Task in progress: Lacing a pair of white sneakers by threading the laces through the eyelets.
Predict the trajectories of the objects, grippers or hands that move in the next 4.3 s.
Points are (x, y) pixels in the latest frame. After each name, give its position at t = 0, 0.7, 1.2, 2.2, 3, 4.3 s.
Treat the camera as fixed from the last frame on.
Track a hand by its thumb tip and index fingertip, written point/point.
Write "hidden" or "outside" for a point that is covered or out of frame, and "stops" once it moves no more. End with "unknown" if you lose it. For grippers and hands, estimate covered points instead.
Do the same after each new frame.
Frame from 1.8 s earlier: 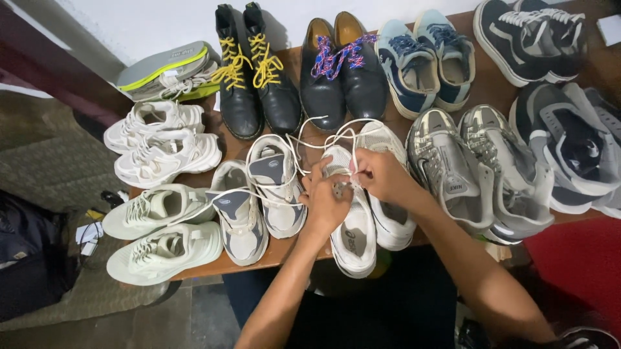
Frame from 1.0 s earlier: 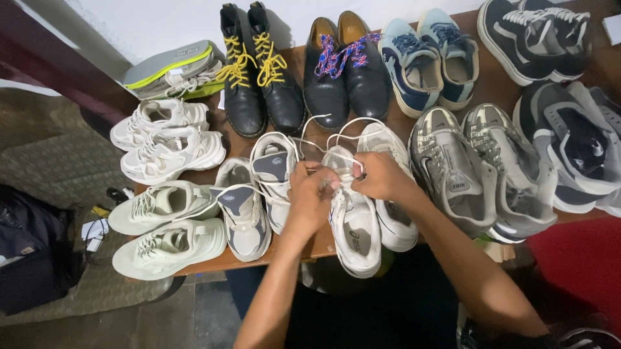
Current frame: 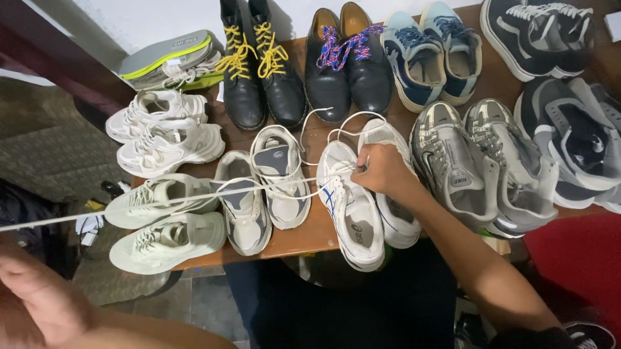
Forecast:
white shoelace: (252, 190) (264, 216) (398, 168) (336, 158) (365, 141) (338, 162)
left hand: outside (33, 293)/(29, 297) (252, 228)/(268, 217) (312, 174)/(322, 157) (310, 208)/(317, 207) (330, 178)/(327, 177)
right hand: (359, 176)/(361, 169) (359, 180)/(356, 182) (466, 181)/(469, 184) (344, 161)/(341, 158) (432, 50)/(418, 62) (341, 189)/(339, 180)

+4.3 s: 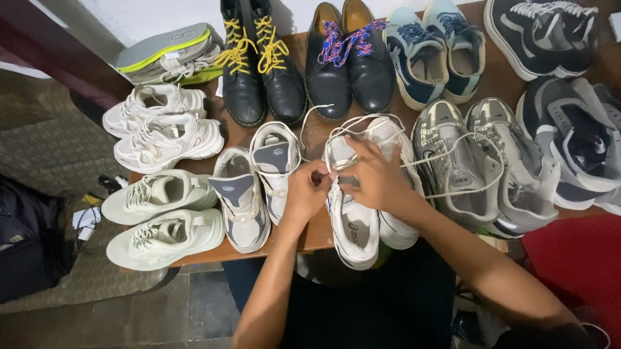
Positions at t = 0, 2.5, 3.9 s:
white shoelace: (342, 160) (381, 166) (347, 168)
left hand: (333, 176)/(330, 175) (344, 183)/(338, 178) (333, 172)/(332, 167)
right hand: (344, 187)/(342, 178) (574, 106)/(572, 103) (361, 174)/(355, 168)

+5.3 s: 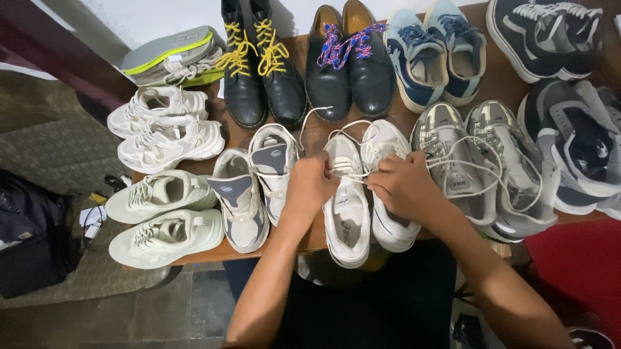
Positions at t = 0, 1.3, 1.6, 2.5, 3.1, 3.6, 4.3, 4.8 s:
white shoelace: (349, 174) (294, 166) (287, 177) (339, 170) (339, 174) (334, 168) (347, 168) (329, 106)
left hand: (326, 179)/(326, 174) (210, 144)/(217, 142) (251, 162)/(226, 136) (335, 184)/(333, 185) (329, 185)/(326, 189) (315, 169)/(315, 165) (363, 185)/(355, 123) (257, 98)/(252, 79)
right hand: (372, 185)/(376, 189) (355, 181)/(364, 181) (351, 179)/(359, 179) (363, 165)/(333, 148) (358, 168)/(340, 153) (355, 179)/(363, 182) (370, 157)/(369, 175) (489, 115)/(488, 141)

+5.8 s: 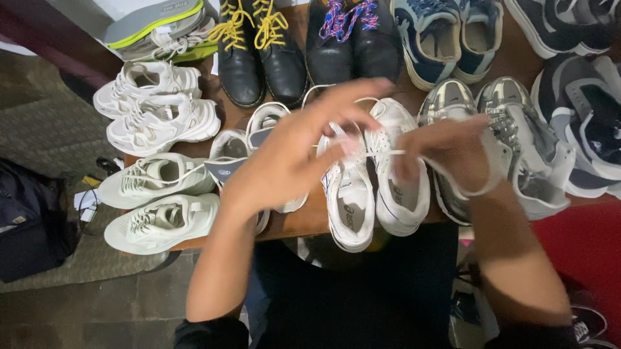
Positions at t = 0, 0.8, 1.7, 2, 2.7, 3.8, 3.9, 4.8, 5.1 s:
white shoelace: (347, 143) (337, 111) (350, 134) (354, 144) (352, 153) (330, 142) (321, 142) (307, 184) (321, 206)
left hand: (366, 152)/(382, 122) (274, 83)/(276, 69) (297, 116)/(293, 99) (346, 180)/(348, 171) (354, 175)/(351, 169) (281, 139)/(284, 128) (253, 145)/(256, 128) (10, 270)/(16, 259) (41, 317)/(76, 305)
right hand: (482, 174)/(412, 184) (426, 146)/(424, 159) (368, 149)/(368, 145) (365, 158)/(365, 149) (362, 163)/(364, 158) (362, 157)/(367, 150) (359, 157)/(366, 148) (356, 162)/(367, 148) (357, 161)/(362, 153)

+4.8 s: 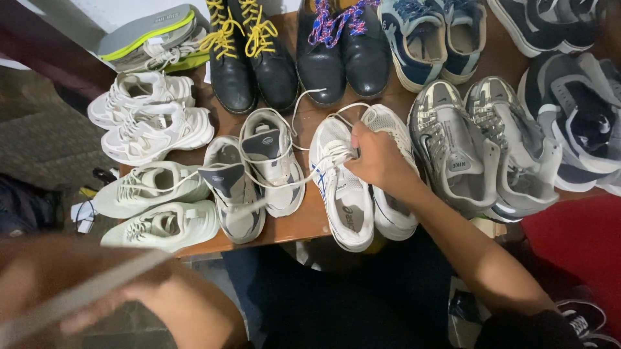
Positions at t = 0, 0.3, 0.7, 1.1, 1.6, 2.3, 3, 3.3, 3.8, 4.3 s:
white shoelace: (296, 184) (312, 206) (309, 193) (331, 165) (335, 161) (335, 156) (336, 159) (337, 161) (332, 159) (332, 156)
white sneaker with blue stripes: (391, 173) (391, 173) (391, 173) (391, 173) (391, 173) (391, 173) (391, 173) (389, 174) (385, 161) (385, 163)
left hand: outside/(6, 266) (31, 322)/(65, 309) (100, 255)/(135, 256) (324, 183)/(319, 180) (336, 180)/(326, 172) (326, 171)/(320, 169) (332, 176)/(326, 174) (337, 184)/(329, 179) (338, 191)/(338, 190) (322, 182)/(326, 175)
right hand: (348, 162)/(358, 149) (348, 162)/(353, 154) (354, 154)/(349, 155) (342, 161)/(346, 161) (344, 161)/(352, 160) (346, 159)/(350, 157) (372, 148)/(368, 146) (406, 169)/(399, 148) (393, 150)/(394, 136) (349, 165)/(339, 137)

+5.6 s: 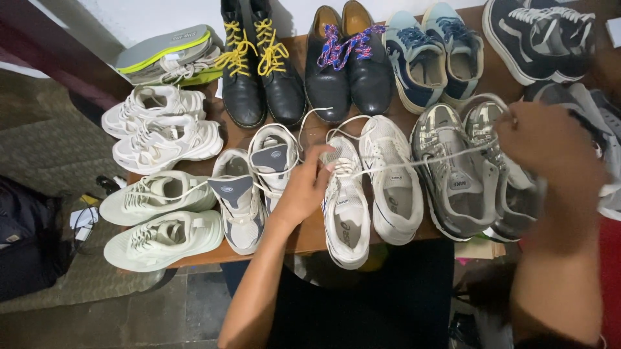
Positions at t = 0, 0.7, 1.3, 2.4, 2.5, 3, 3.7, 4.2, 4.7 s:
white shoelace: (388, 168) (348, 158) (368, 148) (337, 161) (337, 161) (339, 164) (336, 168) stops
left hand: (333, 165)/(335, 152) (309, 171)/(320, 151) (314, 197)/(326, 195) (327, 181)/(328, 178) (326, 182)/(326, 179) (328, 184)/(326, 185) (325, 188)/(323, 187) (326, 204)/(334, 197) (329, 197)/(336, 196)
right hand: (499, 121)/(508, 131) (374, 152)/(370, 154) (438, 83)/(433, 89) (347, 190)/(349, 190) (344, 189)/(346, 189) stops

